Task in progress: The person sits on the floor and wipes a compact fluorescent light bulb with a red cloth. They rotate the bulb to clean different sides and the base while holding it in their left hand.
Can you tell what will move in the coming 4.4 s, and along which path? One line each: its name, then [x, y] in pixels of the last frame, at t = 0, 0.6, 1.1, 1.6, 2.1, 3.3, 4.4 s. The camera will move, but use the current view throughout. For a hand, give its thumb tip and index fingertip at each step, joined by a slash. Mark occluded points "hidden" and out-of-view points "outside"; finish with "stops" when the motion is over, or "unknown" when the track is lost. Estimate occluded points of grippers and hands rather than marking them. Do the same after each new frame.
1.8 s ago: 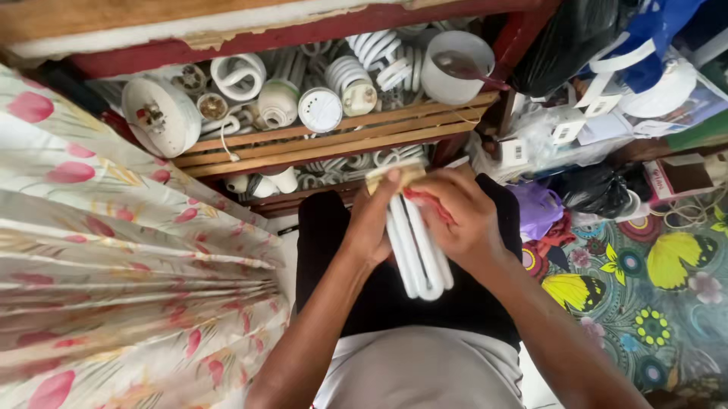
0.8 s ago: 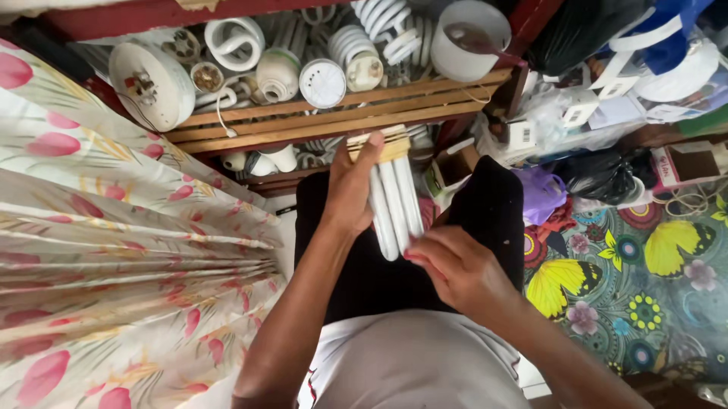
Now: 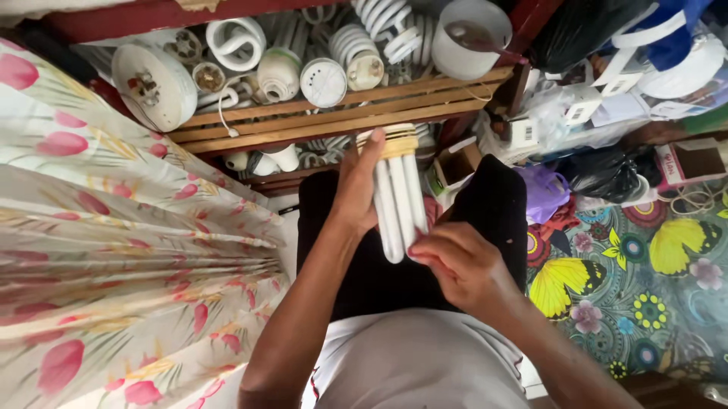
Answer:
white U-tube fluorescent bulb with yellowed base: [397, 193] [408, 210] [417, 212] [400, 199] [398, 200] [412, 206] [387, 174]
red cloth: [425, 258] [427, 177] [432, 189] [426, 270] [424, 265] [461, 249] [444, 242]
left hand: [381, 133]/[388, 137] [397, 137]/[400, 142] [408, 145]/[412, 153] [393, 136]/[394, 143] [397, 140]/[387, 132] [400, 137]/[402, 142] [369, 110]/[362, 112]
right hand: [416, 254]/[412, 250] [410, 167]/[411, 158] [410, 182]/[417, 168] [414, 276]/[414, 262] [406, 249]/[405, 240] [430, 213]/[431, 203] [428, 229]/[433, 223]

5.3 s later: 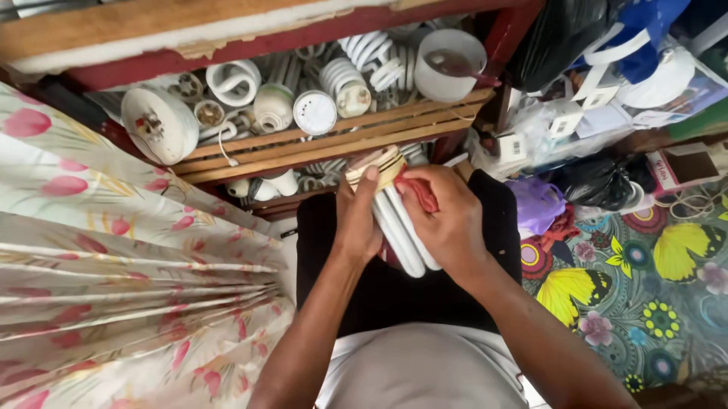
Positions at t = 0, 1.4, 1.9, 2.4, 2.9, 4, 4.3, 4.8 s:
white U-tube fluorescent bulb with yellowed base: [392, 212] [377, 207] [397, 225] [400, 220] [383, 210] [382, 206] [388, 206] [402, 223]
red cloth: [420, 191] [427, 263] [412, 196] [416, 182] [391, 175] [399, 219] [425, 232] [423, 213]
left hand: [376, 165]/[370, 155] [341, 156]/[350, 163] [377, 165]/[382, 170] [381, 169]/[375, 167] [375, 174]/[363, 171] [360, 158]/[350, 160] [358, 157]/[357, 159] [404, 178]/[391, 167]
right hand: [400, 182]/[402, 172] [418, 254]/[406, 244] [399, 188]/[397, 174] [419, 196]/[420, 175] [390, 189]/[393, 161] [405, 225]/[397, 200] [424, 239]/[423, 211] [423, 212]/[419, 188]

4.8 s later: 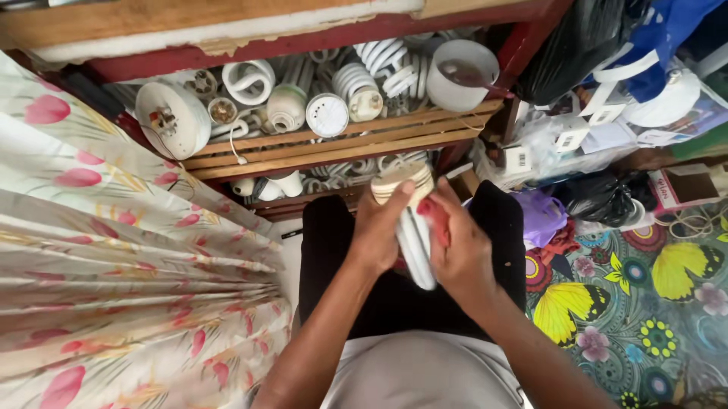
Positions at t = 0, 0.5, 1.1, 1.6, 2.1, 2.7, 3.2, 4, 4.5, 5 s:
white U-tube fluorescent bulb with yellowed base: [411, 226] [397, 210] [393, 200] [394, 202] [377, 186] [392, 203] [399, 214] [387, 188] [390, 189] [381, 187]
red cloth: [435, 217] [432, 218] [440, 254] [414, 208] [463, 256] [459, 230] [432, 192] [445, 231] [419, 239] [415, 248]
left hand: [416, 181]/[402, 169] [389, 154]/[379, 152] [390, 147]/[369, 147] [388, 149]/[378, 155] [336, 132]/[353, 145] [349, 153]/[379, 162] [368, 155]/[399, 164] [337, 149]/[370, 153] [339, 152]/[367, 155] [337, 137]/[364, 151]
right hand: [434, 216]/[431, 191] [427, 213]/[414, 203] [431, 243]/[426, 238] [408, 202]/[399, 185] [458, 258]/[449, 239] [448, 220]/[443, 206] [416, 190]/[410, 180] [458, 203]/[466, 200] [430, 222]/[427, 213] [409, 253]/[421, 235]

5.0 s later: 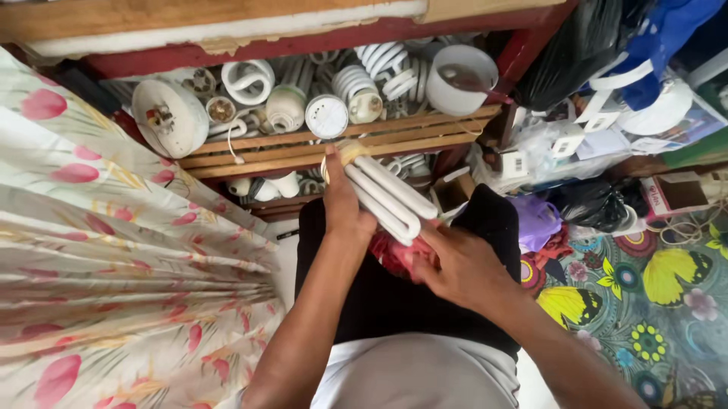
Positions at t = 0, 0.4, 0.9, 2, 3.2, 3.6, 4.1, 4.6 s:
white U-tube fluorescent bulb with yellowed base: [379, 191] [381, 195] [380, 177] [368, 176] [373, 172] [371, 173] [377, 179] [382, 184]
red cloth: [412, 252] [411, 254] [402, 250] [392, 249] [404, 247] [397, 250] stops
left hand: [336, 140]/[362, 155] [343, 139]/[364, 152] [368, 139]/[369, 141] [338, 137]/[363, 139] [362, 127]/[371, 139] [363, 126]/[365, 140] [373, 130]/[379, 147] [379, 142]/[382, 153]
right hand: [406, 257]/[418, 239] [422, 254]/[420, 246] [426, 234]/[420, 230] [411, 243]/[410, 230] [429, 249]/[419, 230] [417, 243]/[402, 218] [413, 255]/[408, 236] [410, 244]/[420, 246]

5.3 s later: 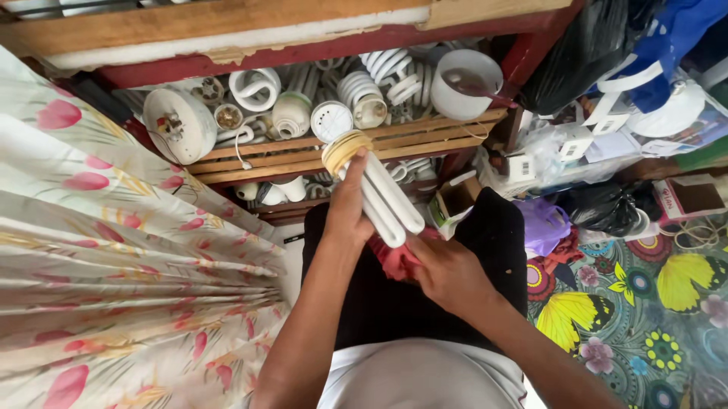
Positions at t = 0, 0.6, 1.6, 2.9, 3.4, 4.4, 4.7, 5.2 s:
red cloth: [403, 257] [448, 238] [406, 254] [400, 255] [404, 254] [443, 241] [428, 249] [441, 258]
left hand: [369, 145]/[373, 159] [357, 149]/[369, 161] [373, 150]/[374, 168] [377, 151]/[378, 167] [364, 151]/[373, 162] [371, 150]/[374, 162] [373, 159]/[377, 163] [389, 164]/[381, 160]
right hand: [416, 261]/[403, 238] [454, 238]/[455, 227] [432, 249]/[426, 243] [416, 251]/[414, 239] [422, 253]/[414, 230] [447, 254]/[448, 244] [429, 249]/[443, 263] [429, 246]/[420, 229]

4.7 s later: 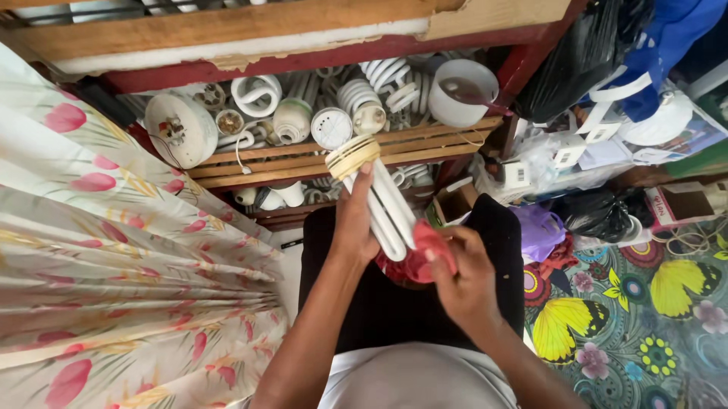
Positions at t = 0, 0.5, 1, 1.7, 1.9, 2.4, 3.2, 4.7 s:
white U-tube fluorescent bulb with yellowed base: [378, 197] [384, 199] [376, 205] [382, 224] [391, 229] [415, 247] [398, 227] [385, 225]
red cloth: [428, 252] [441, 261] [432, 264] [435, 276] [442, 287] [435, 237] [438, 262] [427, 277]
left hand: [374, 163]/[377, 168] [389, 169]/[381, 165] [355, 170]/[374, 172] [362, 186]/[363, 179] [378, 184]/[363, 172] [403, 189]/[399, 180] [391, 186]/[380, 176] [364, 192]/[369, 185]
right hand: [429, 252]/[442, 266] [429, 249]/[420, 232] [424, 250]/[415, 238] [434, 273]/[421, 260] [433, 278]/[429, 265] [426, 223]/[421, 217] [430, 255]/[425, 244] [430, 286]/[415, 265]

